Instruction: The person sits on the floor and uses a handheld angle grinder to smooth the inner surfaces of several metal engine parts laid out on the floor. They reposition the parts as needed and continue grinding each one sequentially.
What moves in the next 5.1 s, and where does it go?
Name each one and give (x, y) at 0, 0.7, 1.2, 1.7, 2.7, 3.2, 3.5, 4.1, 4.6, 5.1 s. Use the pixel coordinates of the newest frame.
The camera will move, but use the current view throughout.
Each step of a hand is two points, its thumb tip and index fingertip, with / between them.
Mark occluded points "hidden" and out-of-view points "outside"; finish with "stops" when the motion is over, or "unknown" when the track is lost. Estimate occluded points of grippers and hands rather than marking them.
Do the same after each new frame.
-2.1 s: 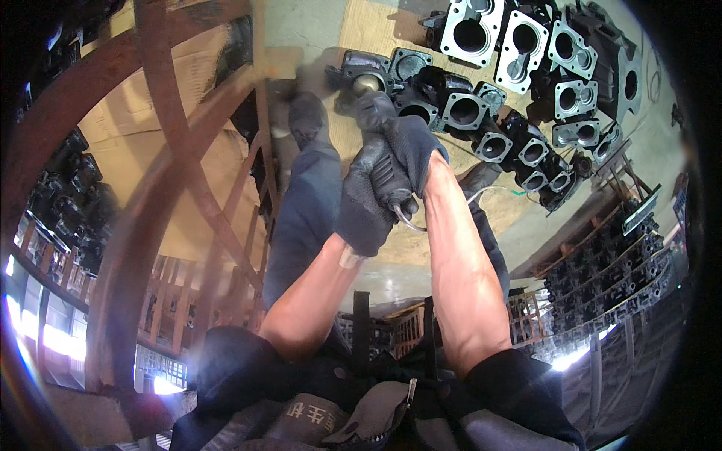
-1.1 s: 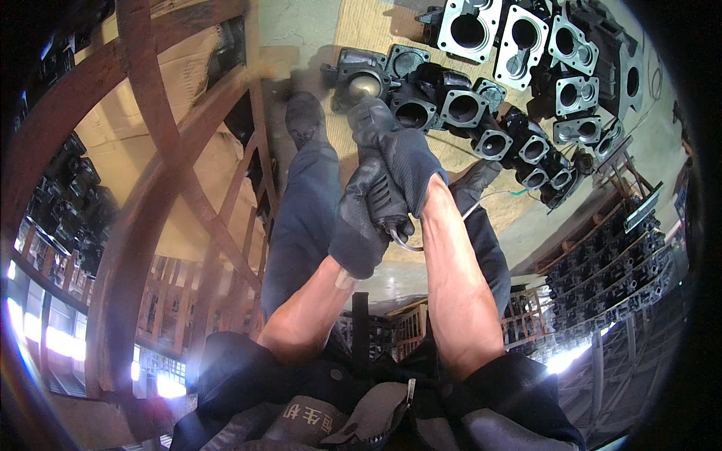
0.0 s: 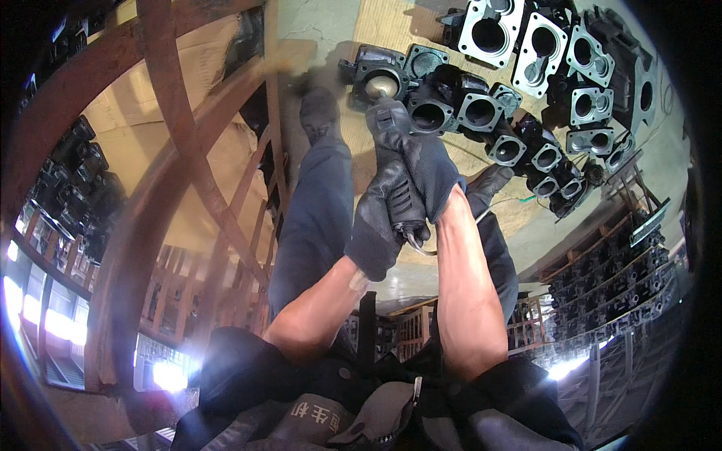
straight die grinder: (397, 184) (392, 170) (389, 186) (386, 160) (393, 160) (391, 152) (397, 176) (400, 164) (390, 190) (391, 170)
left hand: (386, 170)/(408, 173) (383, 158)/(400, 158) (381, 173)/(399, 169) (377, 147)/(398, 147) (385, 149)/(406, 149) (377, 143)/(403, 144) (385, 161)/(406, 161) (389, 156)/(410, 155) (379, 175)/(398, 171) (389, 156)/(401, 162)
right hand: (388, 136)/(386, 146) (387, 133)/(384, 142) (380, 144)/(388, 153) (385, 129)/(377, 127) (387, 127)/(383, 135) (389, 125)/(390, 132) (397, 143)/(390, 143) (393, 126)/(392, 134) (390, 155)/(386, 156) (388, 130)/(382, 135)

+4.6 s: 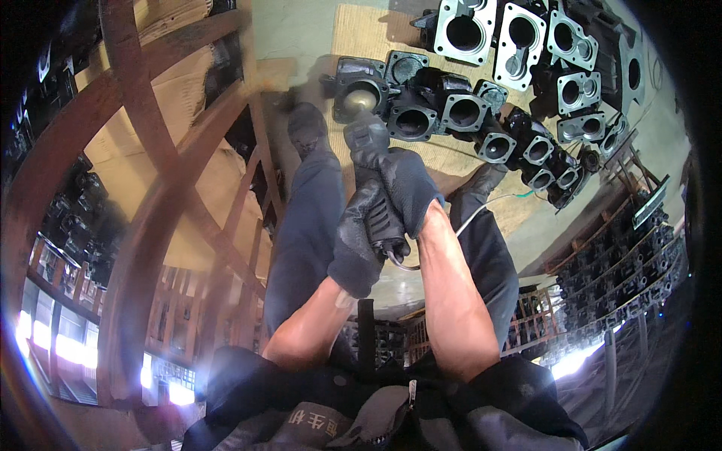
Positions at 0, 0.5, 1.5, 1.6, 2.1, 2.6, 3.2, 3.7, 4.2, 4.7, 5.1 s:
straight die grinder: (377, 201) (378, 181) (610, 381) (624, 407) hidden outside outside outside outside hidden (612, 384)
left hand: (364, 188)/(384, 182) (372, 167)/(385, 172) (553, 343)/(545, 342) (571, 367)/(569, 362) (501, 443)/(504, 435) (367, 388)/(360, 383) (395, 382)/(382, 376) (384, 378)/(368, 372) (415, 391)/(398, 392) (608, 311)/(616, 302) (647, 291)/(655, 288)
right hand: (375, 166)/(371, 167) (370, 141)/(366, 146) (600, 311)/(582, 294) (607, 356)/(607, 336) (606, 404)/(614, 394) (564, 404)/(576, 387) (573, 411)/(585, 394) (569, 409)/(579, 396) (594, 406)/(603, 393) (625, 396)/(634, 388) (607, 365)/(613, 354)

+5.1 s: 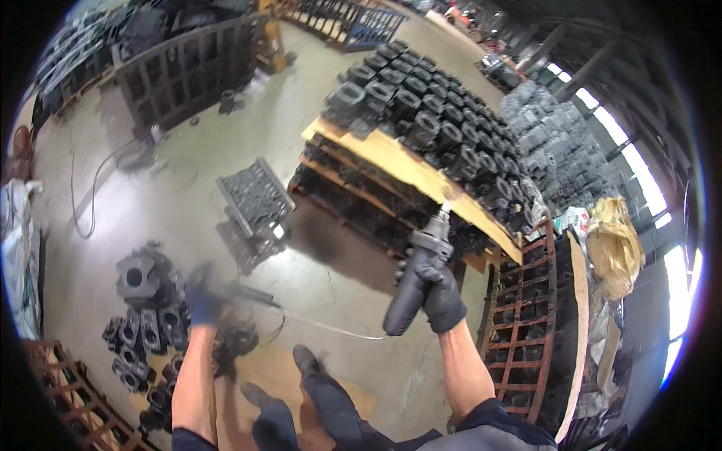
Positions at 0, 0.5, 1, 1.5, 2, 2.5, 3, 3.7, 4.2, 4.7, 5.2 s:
straight die grinder: (420, 274) (390, 302) (364, 294) (321, 285) (331, 293) stops
angle grinder with red wire cup brush: (250, 294) (250, 294) (250, 294) (250, 294) (245, 287) (304, 271) (384, 270) (271, 285) (267, 279) (266, 275) (246, 292)
left hand: (221, 281)/(213, 265) (342, 326)/(343, 323) (234, 328)/(234, 315) (234, 319)/(228, 315) (229, 312)/(226, 309) (237, 290)/(235, 284) (314, 266)/(303, 257) (260, 330)/(244, 326) (265, 328)/(254, 323) (279, 287)/(273, 281) (247, 302)/(254, 282)
right hand: (427, 272)/(416, 253) (383, 301)/(385, 299) (358, 293)/(360, 290) (307, 282)/(317, 273) (244, 291)/(248, 283) (299, 269)/(295, 266) (368, 269)/(371, 256) (268, 290)/(270, 285) (262, 283)/(266, 275) (274, 271)/(269, 265) (255, 323)/(247, 316)

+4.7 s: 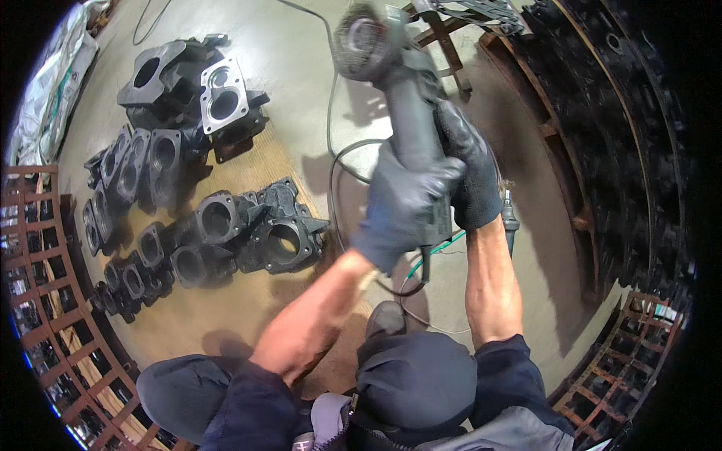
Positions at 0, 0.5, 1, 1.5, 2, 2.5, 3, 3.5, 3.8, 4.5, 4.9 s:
straight die grinder: (510, 223) (510, 223) (510, 223) (510, 223) (510, 223) (510, 223) (503, 255) (438, 313) stops
angle grinder with red wire cup brush: (412, 124) (312, 120) (369, 119) (517, 250) hidden hidden (383, 211) (397, 216) (381, 190) (348, 148) (358, 153)
left hand: (448, 163)/(427, 143) (324, 121)/(411, 64) (375, 149)/(453, 106) (506, 240)/(501, 186) unknown
right hand: (440, 122)/(427, 108) (324, 232)/(313, 206) (370, 257)/(368, 195) (587, 132)/(488, 66) (343, 188)/(333, 154) (445, 179)/(443, 174) (500, 213)/(501, 208) (422, 195)/(406, 183) (381, 183)/(385, 179) (350, 157)/(364, 135) (356, 148)/(364, 140)

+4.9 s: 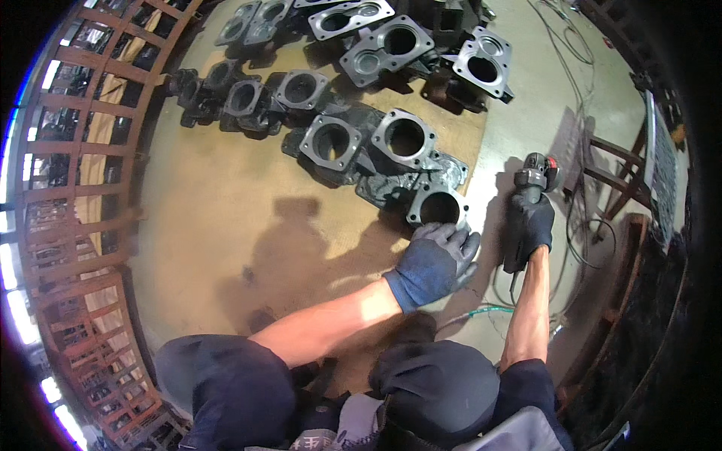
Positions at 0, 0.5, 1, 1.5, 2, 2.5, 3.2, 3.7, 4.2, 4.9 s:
angle grinder with red wire cup brush: (527, 206) (514, 265) (517, 262) (509, 269) (509, 273) (489, 276) (478, 275) (470, 263) (460, 259) (460, 272)
left hand: (472, 265)/(469, 235) (506, 333)/(501, 325) (510, 332)/(509, 301) (507, 328)/(512, 307) (509, 352)/(521, 329) (508, 345)/(519, 319) (505, 344)/(513, 321) (502, 336)/(510, 308) (499, 327)/(506, 299) (497, 331)/(504, 305)
right hand: (519, 199)/(524, 197) (502, 277)/(511, 257) (507, 278)/(519, 258) (495, 282)/(521, 255) (492, 297)/(503, 278) (477, 301)/(494, 272) (471, 302)/(488, 272) (464, 290)/(476, 263) (455, 285)/(467, 260) (454, 295)/(465, 268)

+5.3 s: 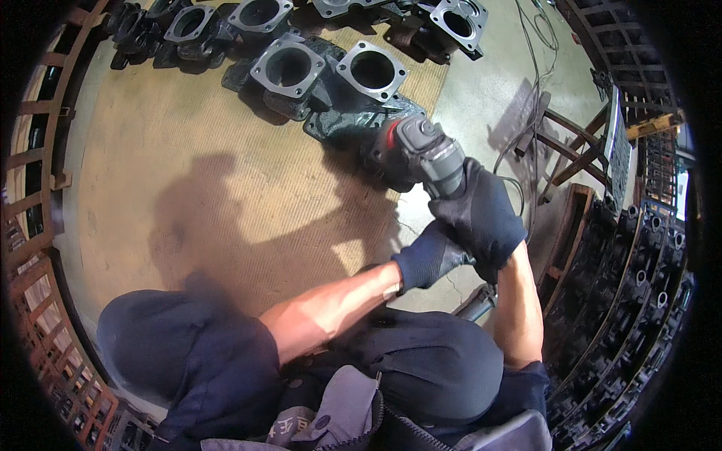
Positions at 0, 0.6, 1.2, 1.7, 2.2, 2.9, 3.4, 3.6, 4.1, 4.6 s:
angle grinder with red wire cup brush: (446, 178) (440, 159) (440, 182) (439, 204) (457, 171) (469, 181) (454, 165) (474, 194) (464, 188) (463, 210)
left hand: (481, 256)/(484, 230) (479, 243)/(481, 219) (483, 258)/(484, 230) (473, 266)/(469, 234) (492, 249)/(494, 231) (496, 261)/(498, 238) (491, 249)/(491, 230) (496, 270)/(498, 250) (485, 270)/(487, 249) (473, 287)/(477, 262)
right hand: (442, 199)/(454, 180) (439, 188)/(450, 169) (444, 207)/(452, 186) (432, 225)/(440, 203) (458, 198)/(466, 178) (465, 203)/(474, 185) (457, 192)/(465, 174) (468, 217)/(474, 199) (457, 212)/(464, 195) (454, 233)/(462, 215)

